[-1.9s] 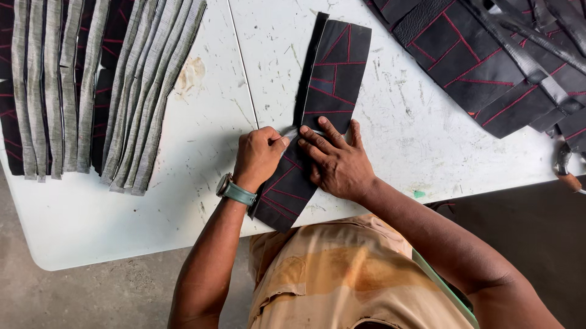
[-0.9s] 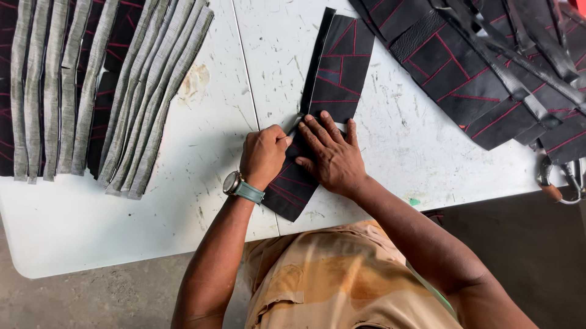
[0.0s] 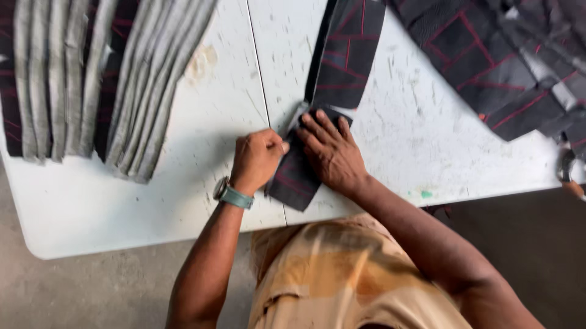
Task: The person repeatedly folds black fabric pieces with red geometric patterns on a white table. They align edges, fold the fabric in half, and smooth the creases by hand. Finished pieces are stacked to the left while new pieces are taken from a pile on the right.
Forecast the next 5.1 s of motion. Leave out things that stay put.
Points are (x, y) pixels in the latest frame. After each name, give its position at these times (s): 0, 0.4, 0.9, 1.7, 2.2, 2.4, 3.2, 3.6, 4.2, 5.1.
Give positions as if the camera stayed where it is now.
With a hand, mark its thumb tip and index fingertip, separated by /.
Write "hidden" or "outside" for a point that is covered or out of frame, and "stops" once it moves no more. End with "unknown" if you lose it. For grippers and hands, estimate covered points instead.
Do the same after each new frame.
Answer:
black two-panel fabric piece with red lines and edge strip: (328, 110) (327, 109) (326, 107) (326, 107) (328, 108) (327, 106) (328, 111) (325, 105) (324, 124) (331, 82)
left hand: (286, 145)/(279, 147) (282, 143)/(274, 146) (275, 156)/(269, 158) (266, 170)/(259, 175) (271, 173)/(260, 178) (272, 177)/(261, 175) (267, 197)/(276, 177) (262, 193)/(274, 175) (288, 180)/(290, 155) (302, 189)/(292, 161)
right hand: (306, 152)/(300, 131) (305, 157)/(291, 137) (297, 164)/(293, 145) (294, 178)/(284, 160) (293, 176)/(280, 158) (292, 175)/(279, 157) (291, 177)/(284, 155) (304, 131)/(307, 101) (319, 122)/(316, 92) (330, 109)/(325, 81)

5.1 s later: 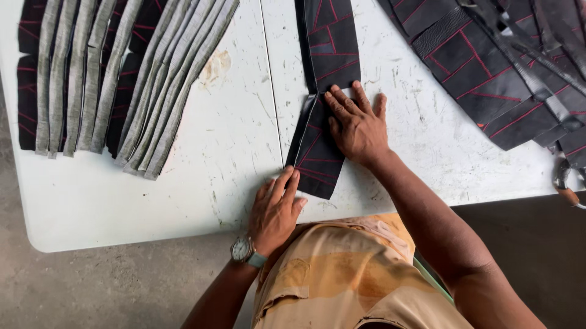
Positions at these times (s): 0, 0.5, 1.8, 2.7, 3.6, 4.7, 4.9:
black two-panel fabric piece with red lines and edge strip: (336, 96) (348, 154) (341, 146) (346, 145) (351, 134) (346, 138) (348, 138)
left hand: (305, 198)/(296, 171) (286, 143)/(280, 119) (337, 123)/(318, 67) (340, 123)/(321, 70) (342, 125)/(320, 65) stops
right hand: (334, 122)/(330, 95) (343, 131)/(347, 96) (343, 131)/(348, 100) (353, 147)/(353, 117) (337, 39)/(342, 40) (355, 127)/(363, 124) (354, 122)/(362, 120)

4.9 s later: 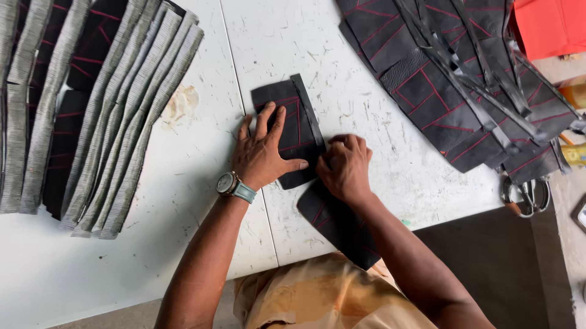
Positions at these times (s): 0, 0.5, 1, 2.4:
right hand: (321, 161)/(328, 159) (302, 91)/(304, 92) (310, 127)/(318, 126) (295, 89)/(303, 50)

